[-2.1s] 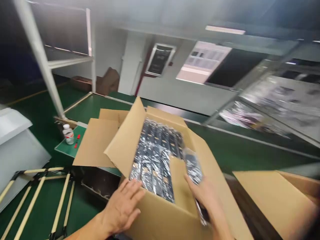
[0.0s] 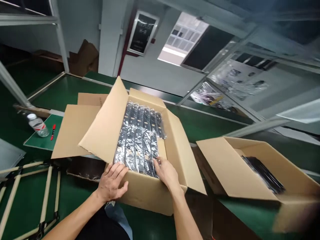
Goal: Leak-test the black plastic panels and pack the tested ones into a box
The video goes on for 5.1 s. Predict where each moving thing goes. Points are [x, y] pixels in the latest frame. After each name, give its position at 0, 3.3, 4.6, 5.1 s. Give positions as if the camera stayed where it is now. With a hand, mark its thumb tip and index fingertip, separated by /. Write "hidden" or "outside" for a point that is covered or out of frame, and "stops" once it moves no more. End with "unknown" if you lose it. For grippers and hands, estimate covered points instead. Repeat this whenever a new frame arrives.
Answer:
black plastic panel: hidden [310, 200] outside outside
left hand: [126, 180]/[128, 167] [261, 189]/[239, 179] outside outside
right hand: [154, 157]/[155, 157] outside/[317, 195] outside unknown

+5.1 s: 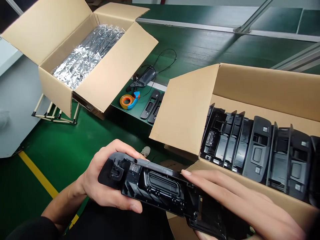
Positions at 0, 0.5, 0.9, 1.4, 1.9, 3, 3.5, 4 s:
black plastic panel: [165, 192] [166, 190] [168, 186] [157, 172] [175, 145] [157, 161] [162, 167] [171, 171]
left hand: [140, 221]/[139, 156] [137, 221]/[138, 155] [138, 215]/[137, 153] [134, 173]/[138, 135] [142, 148]/[153, 149] [135, 153]/[140, 178] [136, 155]/[128, 180] [138, 159]/[136, 181]

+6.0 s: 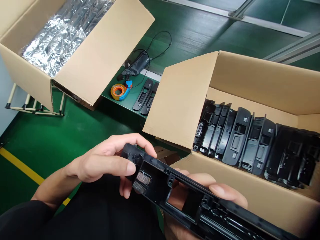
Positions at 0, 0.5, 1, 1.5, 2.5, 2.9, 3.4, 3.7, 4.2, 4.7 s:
black plastic panel: [198, 203] [201, 203] [211, 217] [215, 223] [218, 200] [228, 216] [240, 223] [249, 231] [256, 209] hidden
left hand: [141, 170]/[152, 157] [144, 176]/[154, 158] [144, 194]/[157, 168] [148, 204]/[159, 174] [146, 203]/[157, 213] [141, 204]/[149, 216] [143, 198]/[149, 213] [145, 179]/[158, 195] [150, 159]/[167, 177] [189, 176]/[209, 171]
right hand: outside/[203, 179] outside/[201, 172] outside/[217, 189] unknown

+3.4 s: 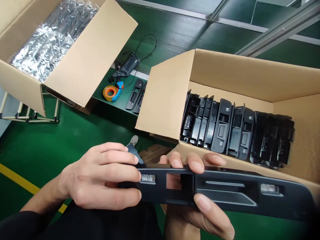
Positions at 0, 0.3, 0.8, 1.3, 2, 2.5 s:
black plastic panel: [210, 189] [215, 193] [222, 175] outside [252, 136] hidden
left hand: [131, 182]/[137, 195] [131, 164]/[142, 176] [137, 147]/[150, 160] [177, 163]/[193, 155] [198, 157]/[200, 150] [197, 163]/[195, 149]
right hand: [200, 191]/[216, 161] [198, 185]/[232, 170] [213, 168]/[217, 150] outside [255, 126]/[249, 122] [226, 129]/[240, 125]

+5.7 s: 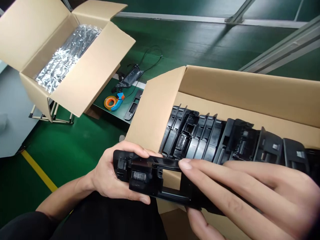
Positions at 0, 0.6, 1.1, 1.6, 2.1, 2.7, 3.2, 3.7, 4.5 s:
black plastic panel: [187, 183] [76, 187] [8, 174] outside outside outside outside outside outside
left hand: [150, 217]/[147, 156] [48, 215]/[69, 166] outside/[7, 168] outside outside outside outside outside outside

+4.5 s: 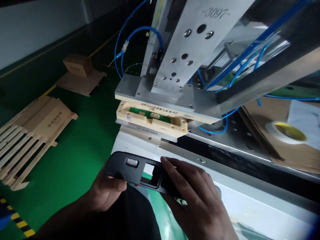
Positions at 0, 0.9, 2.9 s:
black plastic panel: [161, 179] [152, 156] [152, 118]
left hand: [125, 180]/[133, 165] [107, 150]/[116, 138] [139, 152]/[138, 152]
right hand: [167, 179]/[165, 155] [158, 161]/[148, 138] [154, 115]/[156, 115]

